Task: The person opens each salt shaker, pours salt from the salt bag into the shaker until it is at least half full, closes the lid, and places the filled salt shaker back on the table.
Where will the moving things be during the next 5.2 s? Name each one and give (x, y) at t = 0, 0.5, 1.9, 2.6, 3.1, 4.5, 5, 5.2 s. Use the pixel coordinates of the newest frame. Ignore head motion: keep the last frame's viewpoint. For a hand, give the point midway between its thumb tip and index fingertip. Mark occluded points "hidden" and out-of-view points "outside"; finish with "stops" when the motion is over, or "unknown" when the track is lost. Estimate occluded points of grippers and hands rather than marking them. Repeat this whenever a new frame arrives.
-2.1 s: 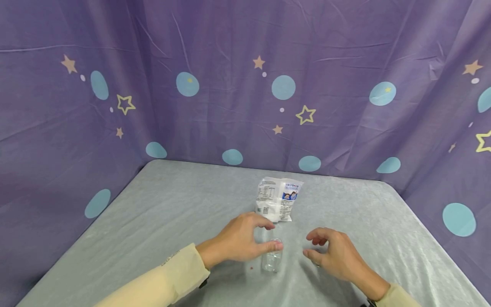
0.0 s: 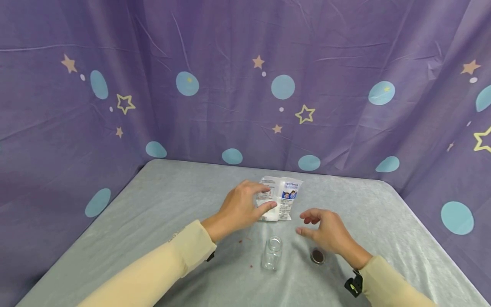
left hand: (268, 197) (267, 190) (266, 181) (266, 180) (266, 180) (268, 184) stops
right hand: (293, 224) (292, 220) (286, 212) (283, 215) (283, 217) (287, 212) stops

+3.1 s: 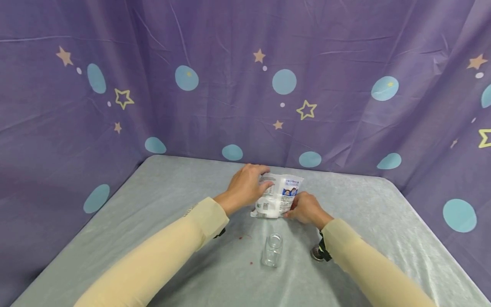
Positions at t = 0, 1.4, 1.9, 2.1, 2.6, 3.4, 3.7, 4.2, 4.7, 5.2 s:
white printed salt bag: (276, 196) (281, 200) (284, 200) (285, 200) (291, 201) (300, 205) (304, 208) (306, 211) (308, 215) (309, 217)
left hand: (266, 177) (268, 181) (269, 182) (269, 182) (272, 184) (277, 193) (278, 198) (278, 205) (278, 211) (278, 215)
right hand: (283, 215) (287, 209) (290, 209) (291, 209) (302, 208) (316, 209) (321, 210) (323, 210) (325, 212) (327, 213)

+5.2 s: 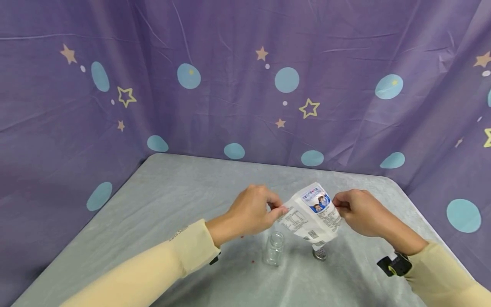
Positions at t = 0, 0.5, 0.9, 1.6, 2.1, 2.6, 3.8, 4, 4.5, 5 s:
left hand: (280, 214) (278, 220) (278, 224) (276, 226) (274, 229) stops

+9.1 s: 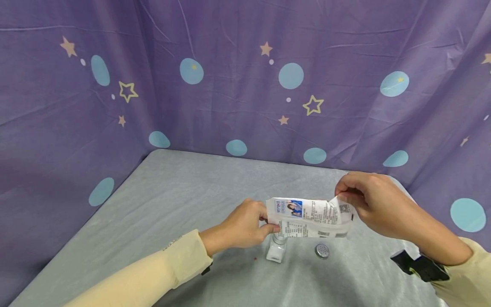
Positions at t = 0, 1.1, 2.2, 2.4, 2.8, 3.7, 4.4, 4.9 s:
right hand: (334, 199) (334, 199) (332, 199) (333, 199) (333, 199) (337, 204) (339, 210) (338, 215)

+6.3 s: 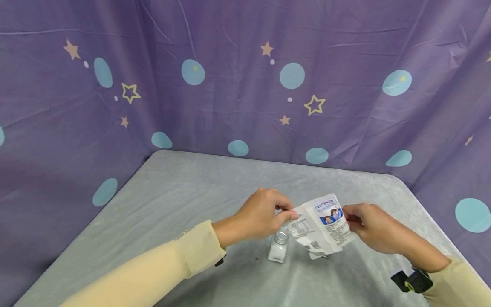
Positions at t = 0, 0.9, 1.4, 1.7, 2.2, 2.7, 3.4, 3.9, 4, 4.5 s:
white printed salt bag: (321, 226) (318, 227) (314, 224) (312, 220) (308, 214) (304, 212) stops
left hand: (290, 219) (295, 213) (295, 208) (296, 203) (294, 196) (292, 192) (293, 191) (295, 191) (295, 191) (298, 195)
right hand: (338, 226) (329, 228) (326, 228) (323, 226) (316, 221) (311, 218) (310, 221) stops

